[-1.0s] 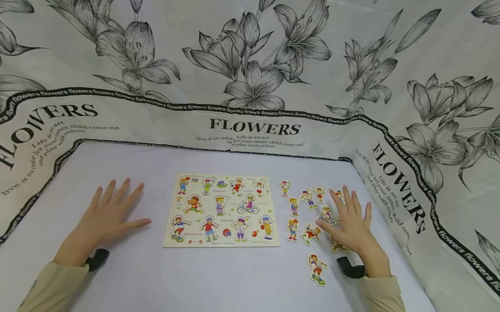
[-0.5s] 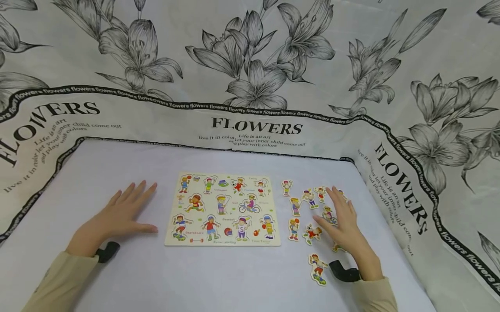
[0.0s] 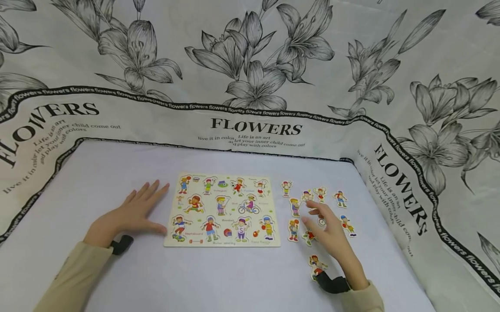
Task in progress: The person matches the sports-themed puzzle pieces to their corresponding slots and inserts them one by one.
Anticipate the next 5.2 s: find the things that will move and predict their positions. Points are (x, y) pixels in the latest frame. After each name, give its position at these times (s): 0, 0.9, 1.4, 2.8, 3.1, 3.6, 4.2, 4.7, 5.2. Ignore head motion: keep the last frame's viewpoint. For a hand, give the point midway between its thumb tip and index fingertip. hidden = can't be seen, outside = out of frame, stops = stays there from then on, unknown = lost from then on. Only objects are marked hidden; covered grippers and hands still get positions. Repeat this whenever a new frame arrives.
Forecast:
basketball player puzzle piece: (294, 229) (293, 229) (293, 229) (288, 215) (285, 205) (274, 196) (262, 187) (249, 182) (229, 176)
right hand: (311, 211) (298, 229) (299, 229) (294, 212) (291, 204) (281, 193) (269, 185) (255, 179) (236, 174)

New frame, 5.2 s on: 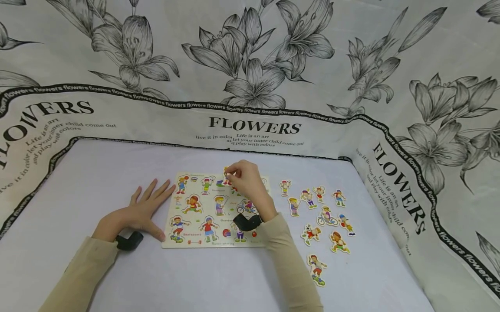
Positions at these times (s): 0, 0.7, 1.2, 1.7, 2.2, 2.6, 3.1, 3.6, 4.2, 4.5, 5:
basketball player puzzle piece: (227, 176) (199, 176) (183, 182) stops
right hand: (235, 173) (207, 174) (193, 176) (190, 181) (189, 183) (190, 183) (189, 182) (193, 183) (219, 178) (236, 175) (266, 170)

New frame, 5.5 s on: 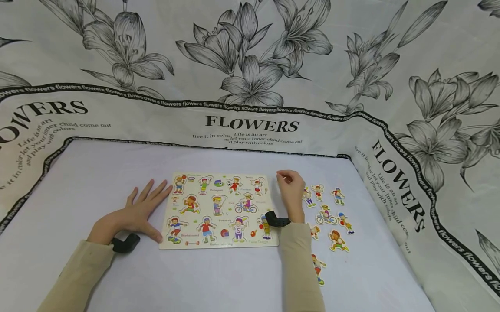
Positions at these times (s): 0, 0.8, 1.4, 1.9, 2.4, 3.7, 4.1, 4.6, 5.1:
badminton player puzzle piece: hidden (282, 185) (280, 184) (277, 183) (265, 182) (231, 177) (217, 177) (206, 180) (203, 184)
right hand: (285, 173) (290, 183) (288, 182) (281, 180) (271, 178) (237, 174) (223, 174) (213, 177) (210, 180)

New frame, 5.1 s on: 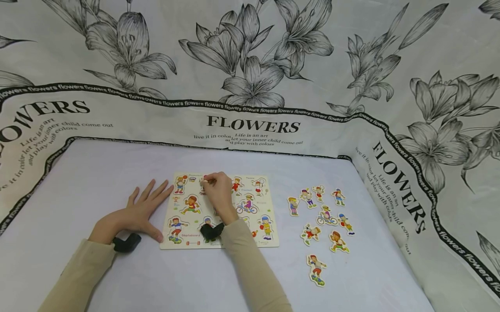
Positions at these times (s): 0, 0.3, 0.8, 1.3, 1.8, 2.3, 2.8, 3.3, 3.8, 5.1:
golfer puzzle piece: hidden hidden hidden hidden hidden hidden (294, 206) (294, 206) (293, 206) (284, 200)
right hand: (211, 180) (211, 181) (211, 183) (210, 183) (212, 183) (223, 184) (257, 180) (290, 186) (300, 205) (290, 198)

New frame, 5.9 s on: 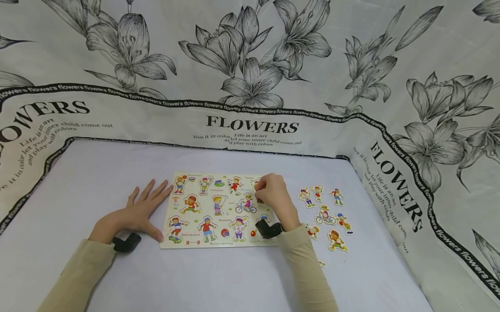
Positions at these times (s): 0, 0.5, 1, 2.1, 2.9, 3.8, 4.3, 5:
golfer puzzle piece: (259, 192) (241, 192) (228, 197) (217, 205) stops
right hand: (266, 192) (248, 192) (234, 196) (225, 205) (225, 203) (269, 181) (302, 185) (313, 197)

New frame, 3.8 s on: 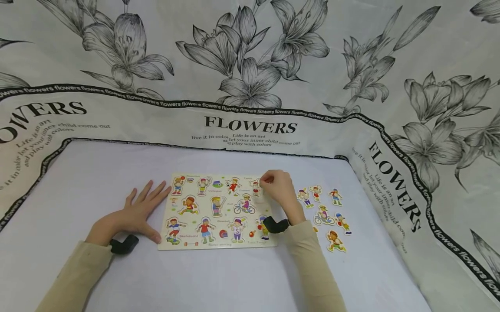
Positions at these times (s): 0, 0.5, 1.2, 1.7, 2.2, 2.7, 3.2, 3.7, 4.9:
baseball player puzzle piece: (305, 198) (305, 198) (304, 198) (304, 198) (304, 197) (299, 198) (288, 198) (275, 202) (238, 227)
right hand: (268, 182) (301, 186) (311, 198) (310, 197) (311, 196) (306, 196) (296, 197) (283, 200) (250, 223)

